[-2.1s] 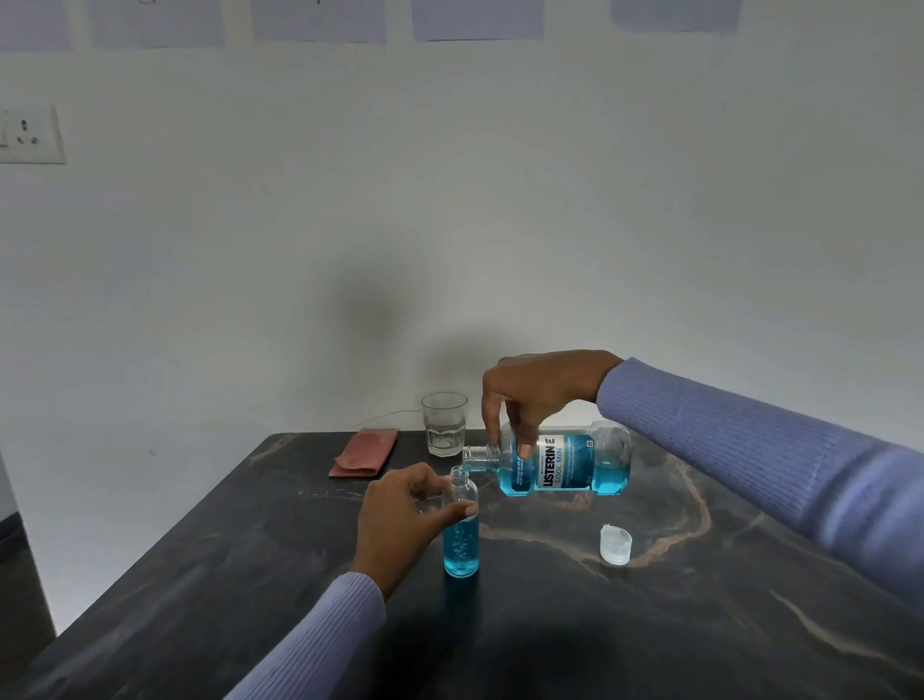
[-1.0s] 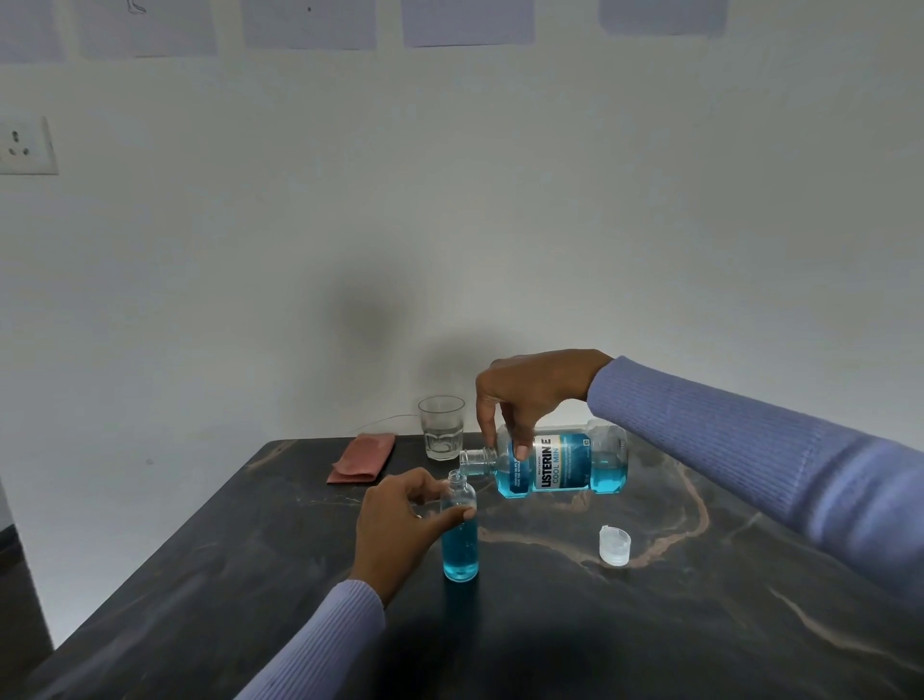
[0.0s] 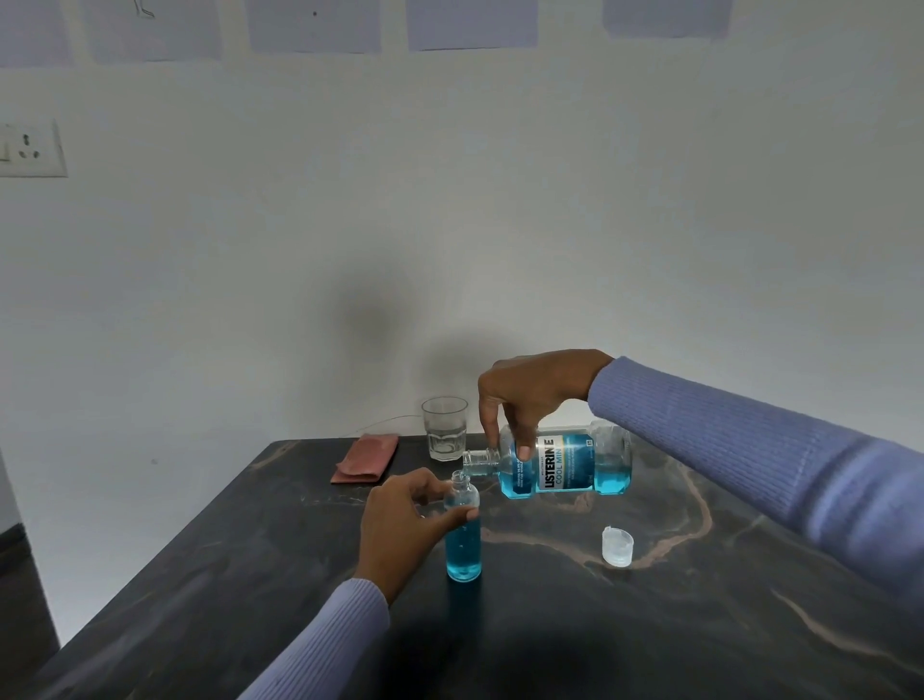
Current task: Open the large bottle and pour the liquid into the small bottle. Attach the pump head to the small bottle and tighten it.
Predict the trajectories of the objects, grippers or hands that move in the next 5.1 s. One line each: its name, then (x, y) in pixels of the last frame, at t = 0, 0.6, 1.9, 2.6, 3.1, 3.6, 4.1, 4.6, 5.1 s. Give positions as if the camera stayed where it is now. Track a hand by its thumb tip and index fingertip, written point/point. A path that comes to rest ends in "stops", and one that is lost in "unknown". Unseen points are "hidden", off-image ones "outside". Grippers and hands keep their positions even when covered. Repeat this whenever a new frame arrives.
large Listerine mouthwash bottle: (556, 462) (556, 464) (554, 524) (547, 514) (547, 512) (533, 515) stops
white pump head with dip tube: hidden hidden hidden (436, 525) (436, 525) (436, 525) (406, 534) (403, 438) (433, 405)
left hand: (478, 505)/(453, 494) (477, 505)/(452, 494) (481, 510)/(458, 500) (477, 509)/(453, 501) (481, 513)/(455, 493) (449, 490)/(438, 481) (427, 539)/(403, 541) (412, 438)/(411, 434) (431, 406)/(449, 406)
right hand: (516, 457)/(493, 442) (514, 459)/(492, 443) (545, 490)/(536, 455) (549, 500)/(556, 466) (549, 498)/(555, 463) (558, 474)/(581, 437) (478, 471)/(483, 468) (465, 450)/(469, 433) (434, 411)/(461, 348)

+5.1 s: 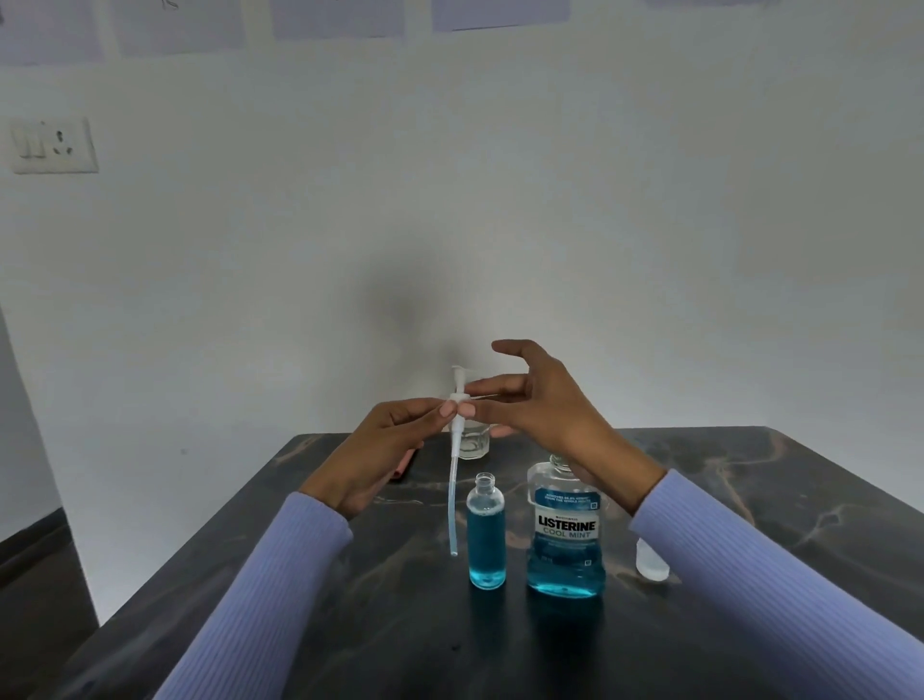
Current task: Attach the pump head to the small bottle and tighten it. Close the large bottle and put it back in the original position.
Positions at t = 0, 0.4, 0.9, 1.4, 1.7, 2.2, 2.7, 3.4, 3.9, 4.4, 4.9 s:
small clear plastic bottle: (487, 535) (487, 535) (486, 536) (467, 545) (456, 546) (449, 551) (448, 550) (448, 553) (449, 552) (450, 555) (453, 540)
white pump head with dip tube: (458, 408) (476, 391) (490, 371) (459, 428) (453, 464) (445, 473) stops
left hand: (455, 406)/(474, 406) (458, 437)/(468, 432) (510, 526)/(492, 493) (488, 536)/(471, 507) (473, 532)/(456, 510) (460, 536)/(448, 511) (460, 536)/(448, 510) (461, 536)/(451, 509) (461, 539)/(451, 510) (466, 542)/(459, 504) (481, 474)/(431, 420)
right hand: (457, 411)/(486, 344) (471, 393)/(512, 314) (481, 375)/(530, 295) (447, 437)/(497, 342) (439, 477)/(490, 384) (435, 490)/(472, 410) (439, 490)/(467, 420) (435, 493)/(463, 428) (441, 486)/(471, 434) (435, 491)/(470, 440) (614, 467)/(617, 456)

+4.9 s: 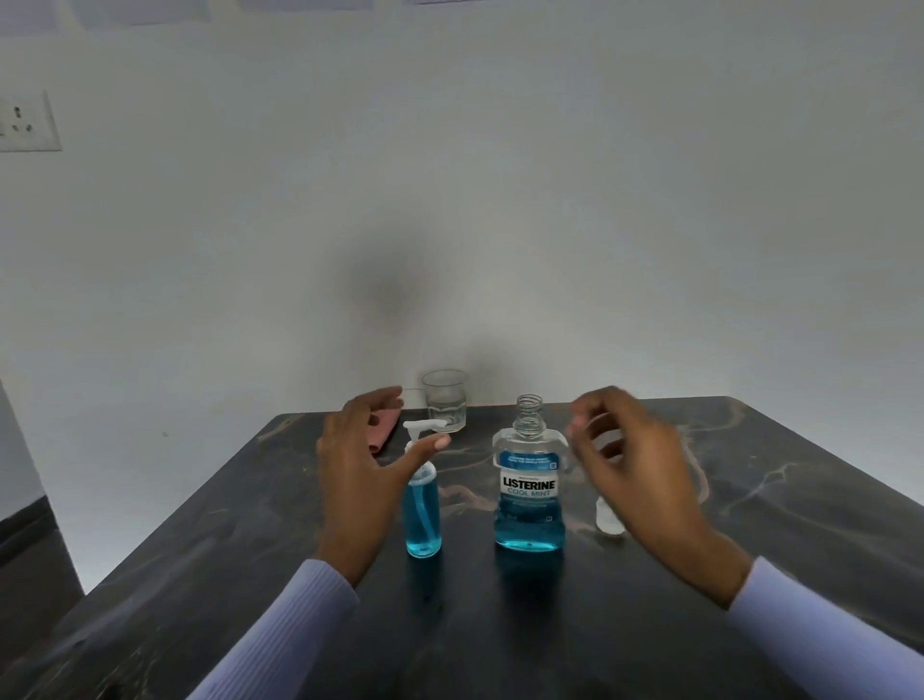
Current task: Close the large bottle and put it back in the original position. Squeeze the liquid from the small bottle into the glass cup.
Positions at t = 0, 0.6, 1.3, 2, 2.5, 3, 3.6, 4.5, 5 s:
large Listerine mouthwash bottle: (530, 482) (530, 482) (531, 484) (529, 485) (541, 491) (545, 493) (545, 494) (619, 468) (619, 468)
translucent white bottle cap: (609, 518) (615, 515) (545, 383) (530, 408) (543, 413) (545, 417) (546, 417) (621, 399) (621, 399)
left hand: (445, 436)/(399, 389) (554, 458)/(510, 390) (553, 460)/(512, 420) (546, 454)/(517, 420) (561, 463)/(535, 434) (565, 468)/(534, 443) (538, 482)/(507, 431) (524, 431)/(519, 411) (368, 418)/(373, 418)
right hand: (568, 427)/(569, 417) (603, 523)/(581, 496) (535, 394)/(542, 378) (536, 415)/(527, 394) (547, 417)/(532, 396) (545, 424)/(531, 396) (568, 484)/(570, 446) (545, 503)/(551, 502) (450, 413)/(484, 397)

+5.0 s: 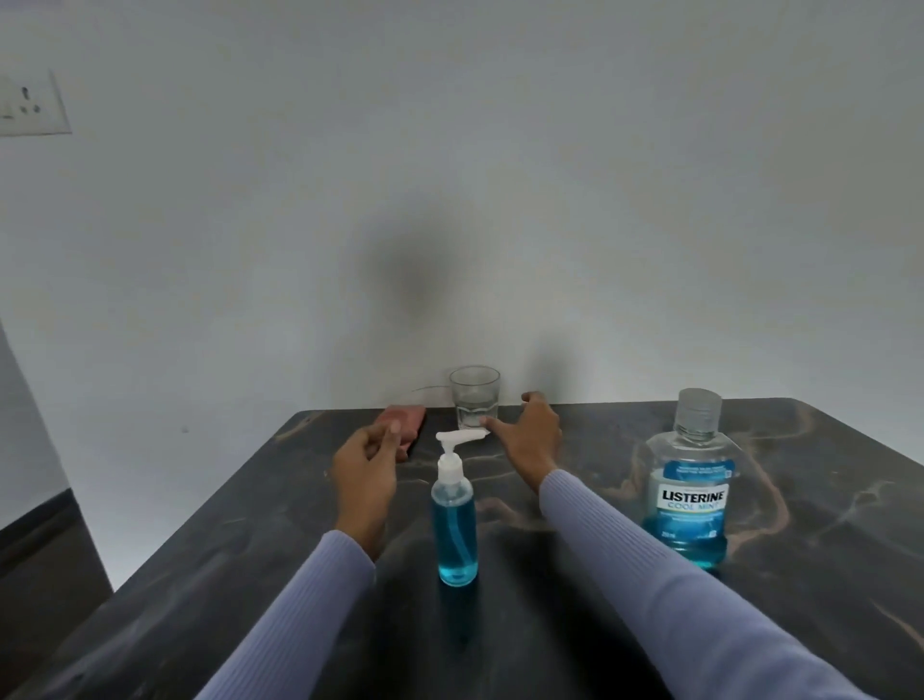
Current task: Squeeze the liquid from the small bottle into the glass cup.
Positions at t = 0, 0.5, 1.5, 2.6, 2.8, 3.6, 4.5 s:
small clear plastic bottle: (455, 533) (455, 533) (455, 533) (443, 554) (471, 574) (609, 579) (627, 560)
white pump head with dip tube: (450, 453) (450, 453) (450, 453) (435, 463) (464, 474) (604, 478) (613, 465)
clear glass cup: (475, 397) (474, 396) (505, 438) (539, 527) (539, 527) (539, 527) (541, 515)
left hand: (393, 424)/(398, 423) (394, 440)/(405, 439) (399, 473)/(406, 469) (472, 541)/(432, 501) (510, 561)/(458, 524) (558, 516)/(493, 450) (580, 538)/(516, 461)
right hand: (482, 416)/(519, 398) (457, 406)/(496, 391) (487, 442)/(527, 412) (530, 520)/(546, 469) (467, 524)/(491, 483) (570, 558)/(597, 467) (583, 544)/(602, 442)

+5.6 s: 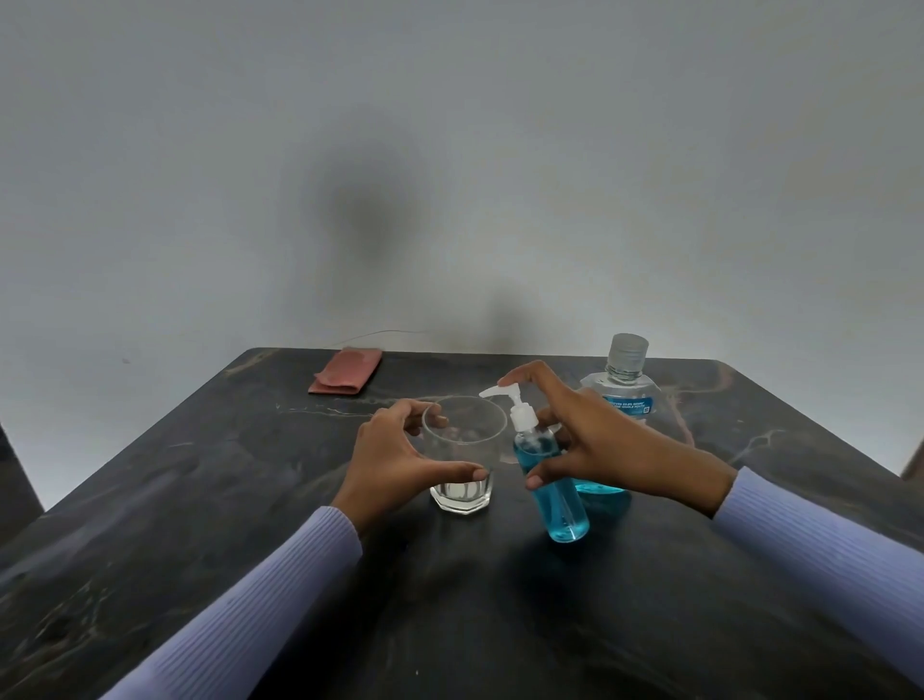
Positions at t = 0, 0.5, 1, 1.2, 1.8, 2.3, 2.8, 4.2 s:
small clear plastic bottle: (550, 485) (552, 486) (555, 486) (555, 486) (531, 478) (528, 468) (482, 383) (463, 349)
white pump head with dip tube: (517, 404) (520, 404) (525, 403) (528, 405) (530, 398) (533, 393) (487, 329) (465, 305)
clear glass cup: (463, 453) (464, 453) (464, 452) (464, 453) (462, 453) (454, 450) (410, 369) (414, 347)
left hand: (488, 471)/(447, 409) (488, 472)/(448, 409) (487, 472)/(446, 409) (488, 473)/(448, 410) (487, 471)/(445, 410) (482, 464)/(435, 405) (434, 373)/(391, 342) (428, 351)/(396, 327)
right hand: (517, 477)/(500, 386) (517, 478)/(507, 384) (521, 476)/(509, 386) (522, 477)/(512, 387) (507, 475)/(532, 364) (513, 455)/(530, 414) (475, 369)/(492, 343) (455, 342)/(473, 329)

